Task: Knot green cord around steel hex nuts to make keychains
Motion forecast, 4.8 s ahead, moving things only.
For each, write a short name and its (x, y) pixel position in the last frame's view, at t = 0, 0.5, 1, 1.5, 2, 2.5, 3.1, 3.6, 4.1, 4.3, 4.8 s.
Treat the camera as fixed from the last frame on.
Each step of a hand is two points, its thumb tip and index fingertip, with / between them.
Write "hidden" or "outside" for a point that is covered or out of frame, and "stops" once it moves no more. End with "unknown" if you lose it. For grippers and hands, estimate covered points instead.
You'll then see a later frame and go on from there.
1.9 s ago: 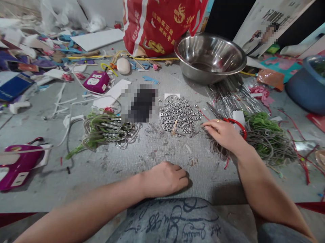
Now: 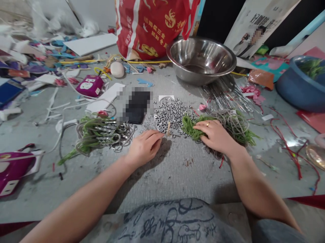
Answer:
bundle of green cords: (202, 124) (207, 124) (209, 123) (208, 124) (211, 121) (238, 118) (241, 118) stops
single green cord: hidden hidden hidden (184, 137) (180, 123) (132, 118) (145, 142) (161, 149) (170, 137) (172, 139) (176, 146)
bundle of grey cords: (234, 124) (233, 126) (233, 126) (233, 126) (236, 127) (232, 141) stops
left hand: (160, 139)/(164, 136) (167, 146)/(172, 144) (176, 141)/(179, 137) (179, 134)/(181, 127) (156, 117)/(157, 127) (64, 78)/(61, 96) (115, 117)/(112, 131) (136, 124)/(135, 136) (134, 116)/(132, 124) (148, 127)/(146, 128) (173, 148)/(176, 147)
right hand: (204, 134)/(193, 128) (191, 130)/(188, 118) (194, 131)/(187, 129) (192, 137)/(186, 138) (208, 128)/(200, 123) (242, 120)/(236, 114) (209, 130)/(202, 123) (173, 158)/(172, 167) (180, 139)/(180, 145) (178, 141)/(177, 147) (176, 147)/(174, 154)

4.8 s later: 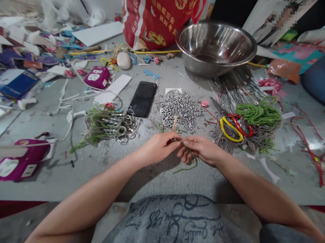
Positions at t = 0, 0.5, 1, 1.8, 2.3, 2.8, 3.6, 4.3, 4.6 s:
single green cord: (182, 142) (179, 140) (172, 134) (167, 133) (167, 136) (151, 128) (153, 129) (155, 129) (157, 127)
left hand: (179, 143)/(182, 142) (175, 139)/(174, 144) (154, 123)/(155, 125) (145, 120)/(145, 122) (157, 128)/(159, 125) (172, 142)/(173, 144) (180, 140)/(178, 145) stops
right hand: (182, 142)/(180, 150) (181, 140)/(184, 144) (185, 136)/(188, 140) (183, 140)/(184, 142) (181, 143)/(181, 144) (183, 140)/(183, 142) (186, 134)/(187, 138) (190, 132)/(189, 135) (183, 140)/(178, 129)

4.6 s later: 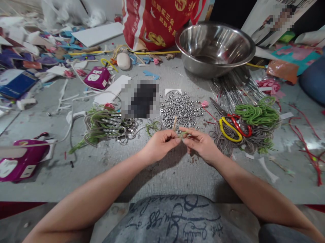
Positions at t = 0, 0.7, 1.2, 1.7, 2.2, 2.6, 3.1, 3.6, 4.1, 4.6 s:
single green cord: (156, 128) (159, 129) (195, 126) (190, 122) (192, 120) (186, 133) (177, 137) (169, 144) (178, 152) (178, 152)
bundle of grey cords: (243, 140) (243, 140) (243, 140) (243, 140) (243, 140) (243, 140) (243, 140) (243, 140) (227, 144) (245, 139)
left hand: (181, 139)/(176, 145) (185, 144)/(182, 149) (167, 136)/(162, 143) (148, 130)/(142, 138) (140, 128)/(136, 137) (152, 142)/(143, 150) (144, 136)/(136, 145) (143, 118)/(138, 123) (138, 111)/(144, 102) (156, 122)/(161, 117)
right hand: (183, 140)/(178, 129) (184, 142)/(182, 141) (251, 100)/(247, 107) (264, 102)/(259, 104) (275, 102)/(267, 104) (246, 103)/(241, 110) (202, 162)/(205, 166) (192, 188)/(193, 191) (215, 133)/(211, 135) (212, 133)/(214, 137)

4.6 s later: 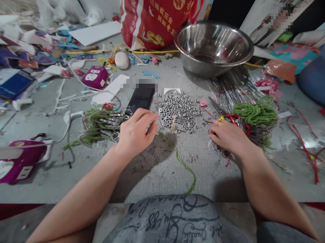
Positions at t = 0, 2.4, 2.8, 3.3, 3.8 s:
bundle of grey cords: (244, 138) (254, 130) (259, 143) stops
single grey cord: hidden hidden (165, 153) (179, 148) (169, 130)
right hand: (212, 133)/(213, 137) (199, 129)/(198, 125) (183, 142)/(178, 130) (187, 150)/(181, 149) (206, 132)/(204, 133)

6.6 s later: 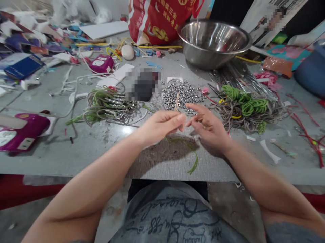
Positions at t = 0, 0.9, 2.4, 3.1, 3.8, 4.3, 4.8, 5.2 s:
single grey cord: (187, 122) (192, 115) (197, 124) (192, 124) (167, 122) (174, 117) (180, 116) (178, 116)
left hand: (188, 117)/(180, 132) (175, 119)/(180, 111) (163, 97)/(168, 103) (143, 76)/(147, 87) (162, 92)/(167, 96) (170, 101)/(174, 104) (183, 110)/(179, 122) (181, 109)/(181, 116)
right hand: (194, 124)/(186, 106) (219, 107)/(217, 110) unknown

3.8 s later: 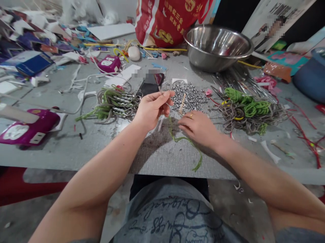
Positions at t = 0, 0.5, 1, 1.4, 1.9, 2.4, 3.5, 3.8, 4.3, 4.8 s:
single grey cord: (173, 120) (180, 116) (186, 115) (184, 115) (187, 116) (187, 114) (183, 113) (181, 103) (182, 99) (150, 98)
left hand: (170, 92)/(174, 95) (176, 100)/(180, 104) (189, 109)/(185, 121) (188, 108)/(187, 115) (175, 97)/(178, 105) (172, 118)/(179, 112) (181, 100)/(186, 112) (145, 72)/(155, 90) (147, 75)/(149, 91) (116, 75)/(127, 83)
right hand: (179, 125)/(179, 126) (189, 113)/(189, 117) (188, 115)/(187, 117) (187, 116)/(185, 116) (195, 110)/(194, 112) (195, 114)/(194, 116) (187, 121)/(179, 109) (200, 107)/(202, 114) (221, 89)/(220, 103) (221, 90)/(228, 105)

